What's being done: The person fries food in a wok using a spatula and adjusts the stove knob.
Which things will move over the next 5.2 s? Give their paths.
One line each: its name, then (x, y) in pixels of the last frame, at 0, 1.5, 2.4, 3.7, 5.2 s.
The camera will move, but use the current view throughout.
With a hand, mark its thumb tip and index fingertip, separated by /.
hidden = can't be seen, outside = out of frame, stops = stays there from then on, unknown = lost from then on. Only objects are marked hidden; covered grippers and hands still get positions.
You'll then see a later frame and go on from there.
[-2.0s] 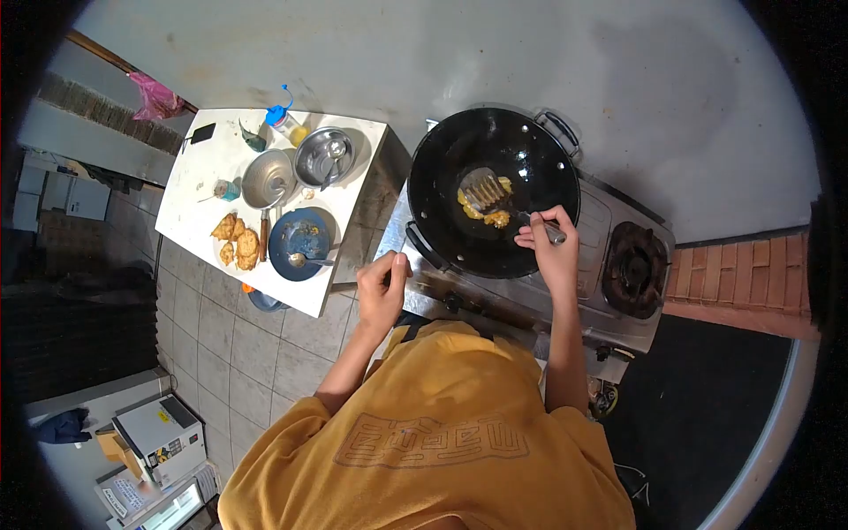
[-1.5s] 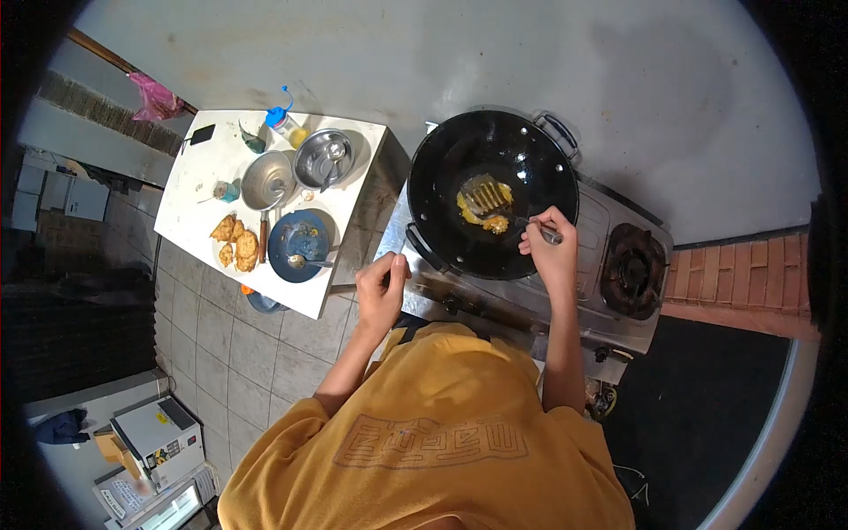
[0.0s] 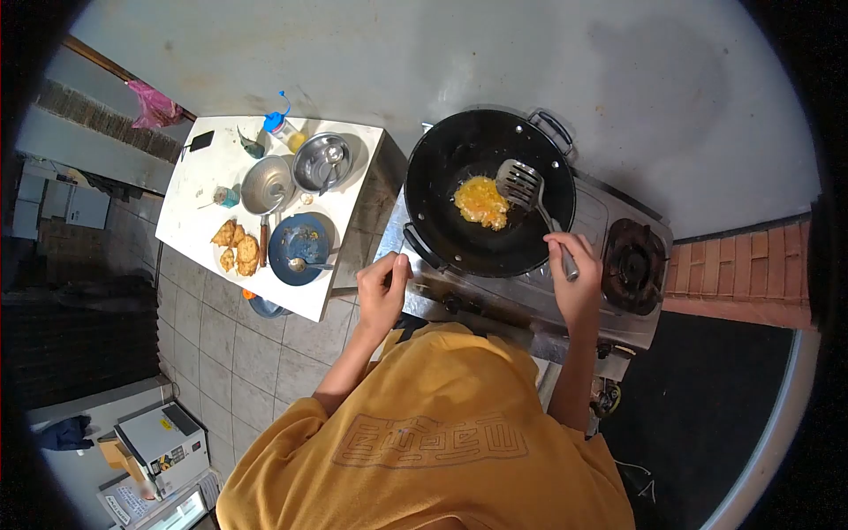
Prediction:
slotted metal spatula: (541, 207) (543, 224) (534, 232) (473, 222) (532, 217)
yellow-orange fritter: (481, 201) (481, 201) (481, 201) (476, 196) (464, 166)
left hand: (403, 254)/(407, 275) (389, 258)/(393, 262) (430, 270)/(432, 256) (418, 256)/(406, 268) (418, 245)/(408, 259)
right hand: (556, 243)/(556, 237) (591, 239)/(579, 246) (570, 259)/(559, 270) (480, 241)/(484, 238) (559, 243)/(550, 247)

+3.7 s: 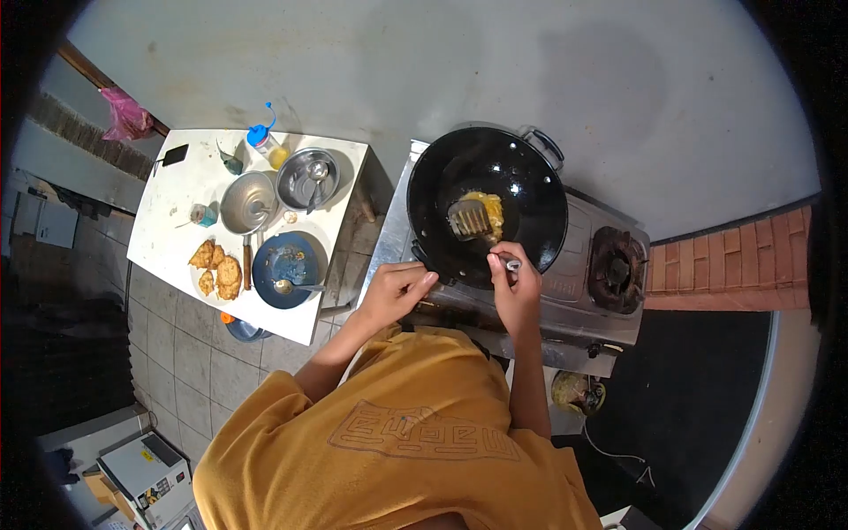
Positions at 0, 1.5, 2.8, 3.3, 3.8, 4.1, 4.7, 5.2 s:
slotted metal spatula: (486, 238) (541, 233) (519, 242) (522, 229) (529, 228) (521, 218) (502, 230) (502, 234)
yellow-orange fritter: (485, 213) (490, 186) (490, 186) (490, 186) (490, 186) (490, 186) (490, 201) (488, 203)
left hand: (436, 274)/(422, 287) (433, 263)/(422, 278) (430, 260)/(419, 273) (437, 256)/(425, 272) (432, 256)/(421, 272) (431, 247)/(420, 267) (427, 267)/(418, 284) (454, 314)/(440, 328)
right hand: (494, 257)/(497, 254) (568, 255)/(559, 259) (531, 273)/(537, 272) (529, 262)/(535, 259) (542, 256)/(547, 259) (549, 244)/(546, 247) (530, 262)/(536, 257) (541, 290)/(548, 284)

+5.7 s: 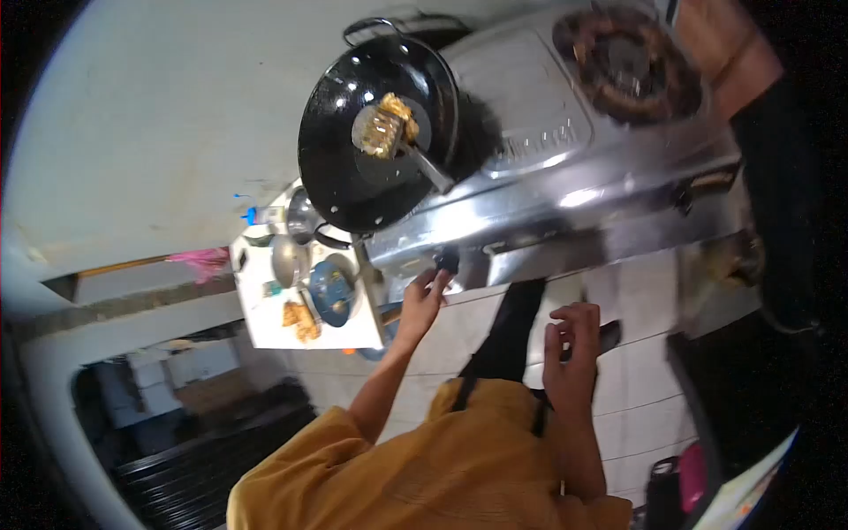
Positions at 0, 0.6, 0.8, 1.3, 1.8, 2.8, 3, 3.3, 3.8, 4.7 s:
slotted metal spatula: (405, 148) (405, 148) (405, 148) (405, 148) (405, 148) (405, 148) (405, 148) (405, 148) (405, 148) (349, 118)
yellow-orange fritter: (390, 123) (390, 123) (390, 123) (390, 123) (390, 123) (390, 123) (390, 123) (390, 123) (390, 123) (344, 142)
left hand: (445, 272)/(446, 282) (436, 265)/(443, 272) (435, 264)/(441, 270) (440, 264)/(443, 282) (448, 265)/(448, 280) (412, 277)/(423, 300) (335, 281)/(359, 304) (272, 272)/(295, 287) (259, 247)/(285, 259) (254, 254)/(273, 245)
right hand: (552, 326)/(556, 314) (557, 358)/(560, 349) (557, 354)/(560, 343) (553, 352)/(556, 339) (554, 353)/(557, 341) (563, 351)/(569, 338) (525, 333)/(537, 306) (432, 230)/(452, 184) (412, 183)/(420, 159) (285, 119)/(293, 115)

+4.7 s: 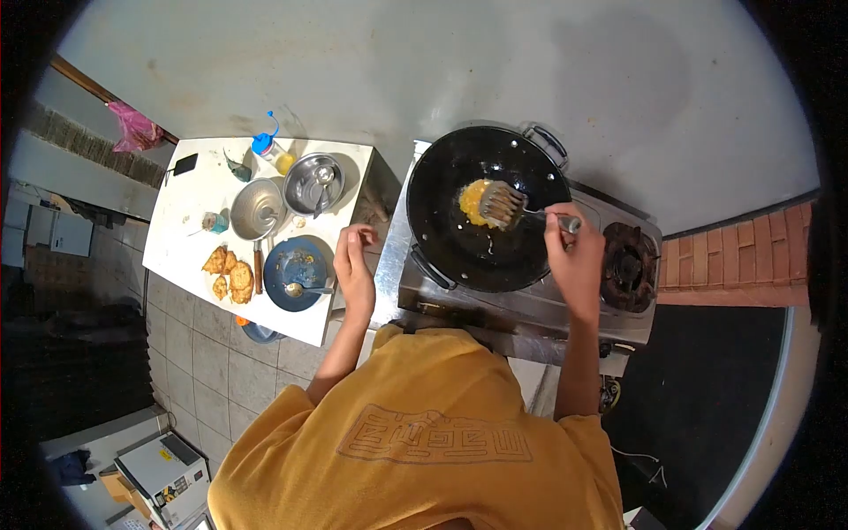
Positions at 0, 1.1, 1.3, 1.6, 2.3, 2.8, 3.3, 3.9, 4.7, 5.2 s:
slotted metal spatula: (525, 211) (557, 224) (557, 222) (552, 217) (548, 175) (526, 178) (551, 191) (541, 250) (537, 255) (555, 229)
yellow-orange fritter: (482, 203) (502, 210) (502, 210) (502, 210) (502, 210) (494, 210) stops
left hand: (351, 232)/(371, 236) (409, 341)/(425, 336) (424, 334)/(431, 325) (445, 324)/(438, 310) (454, 315)/(443, 293) (448, 326)/(437, 305) (464, 319)/(452, 301) (461, 324)/(454, 350) (460, 326)/(454, 354) (454, 320)/(465, 347)
right hand: (554, 216)/(554, 215) (575, 206)/(586, 213) (573, 199)/(581, 203) (572, 206)/(581, 211) (566, 168)/(568, 167) (534, 162)/(537, 160) (574, 187)/(577, 190) (564, 267)/(570, 258) (572, 267)/(575, 271) (594, 260)/(587, 266)

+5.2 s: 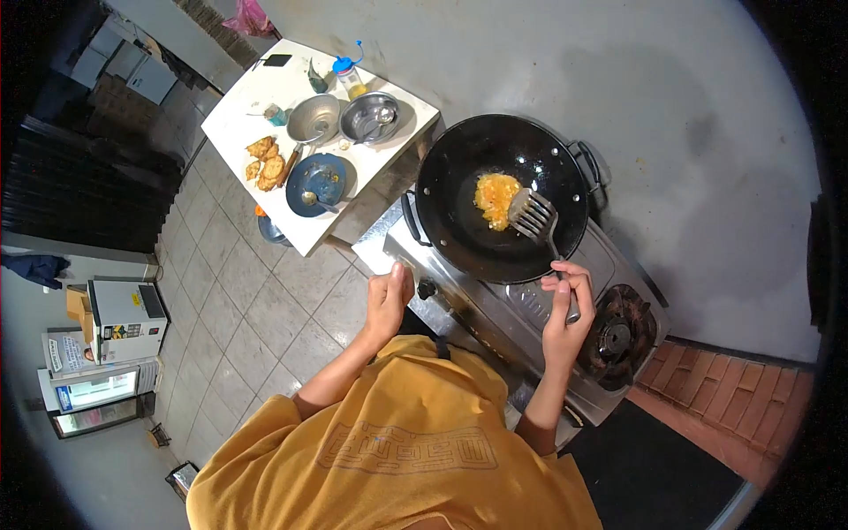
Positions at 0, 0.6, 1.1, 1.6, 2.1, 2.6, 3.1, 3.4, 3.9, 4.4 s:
slotted metal spatula: (550, 240) (557, 239) (554, 222) (535, 232) (541, 202) (539, 215) (518, 216) stops
left hand: (401, 264)/(400, 299) (401, 263)/(420, 293) (400, 266)/(413, 294) (395, 271)/(403, 294) (427, 373)/(437, 371) (433, 372)/(441, 372) (421, 363)/(433, 368) (420, 360)/(436, 367) unknown
right hand: (565, 280)/(556, 284) (558, 269)/(558, 267) (563, 199)/(578, 203) (532, 187)/(551, 182) (550, 169)/(567, 179) (577, 217)/(577, 220) (563, 221)/(561, 225) stops

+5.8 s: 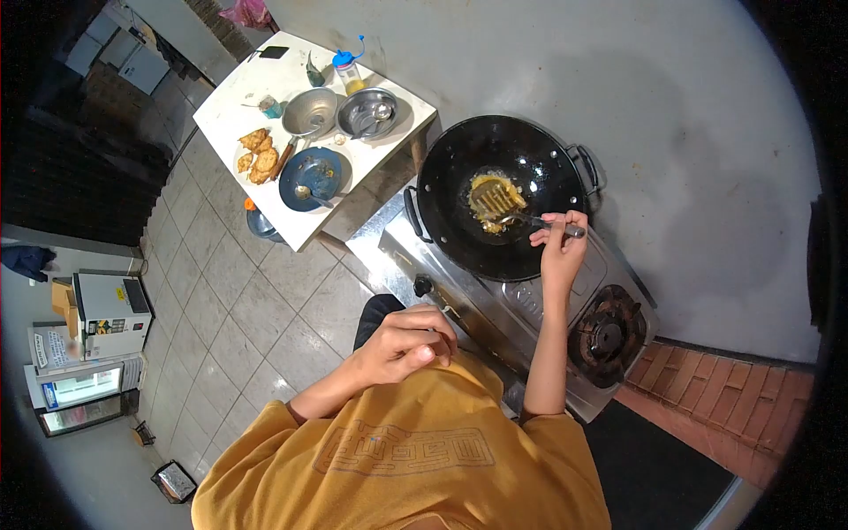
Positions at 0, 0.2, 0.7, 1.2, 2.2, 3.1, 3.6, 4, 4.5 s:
slotted metal spatula: (519, 216) (519, 216) (519, 216) (520, 216) (522, 220) (573, 194) (539, 173) (542, 173) (541, 193)
right hand: (560, 216)/(560, 219) (560, 216)/(560, 219) (560, 217)/(560, 219) (561, 216)/(561, 218) (561, 217)/(560, 221) (589, 195)/(592, 197) (569, 174)/(570, 176) (586, 174)/(583, 175) (559, 220)/(562, 220)

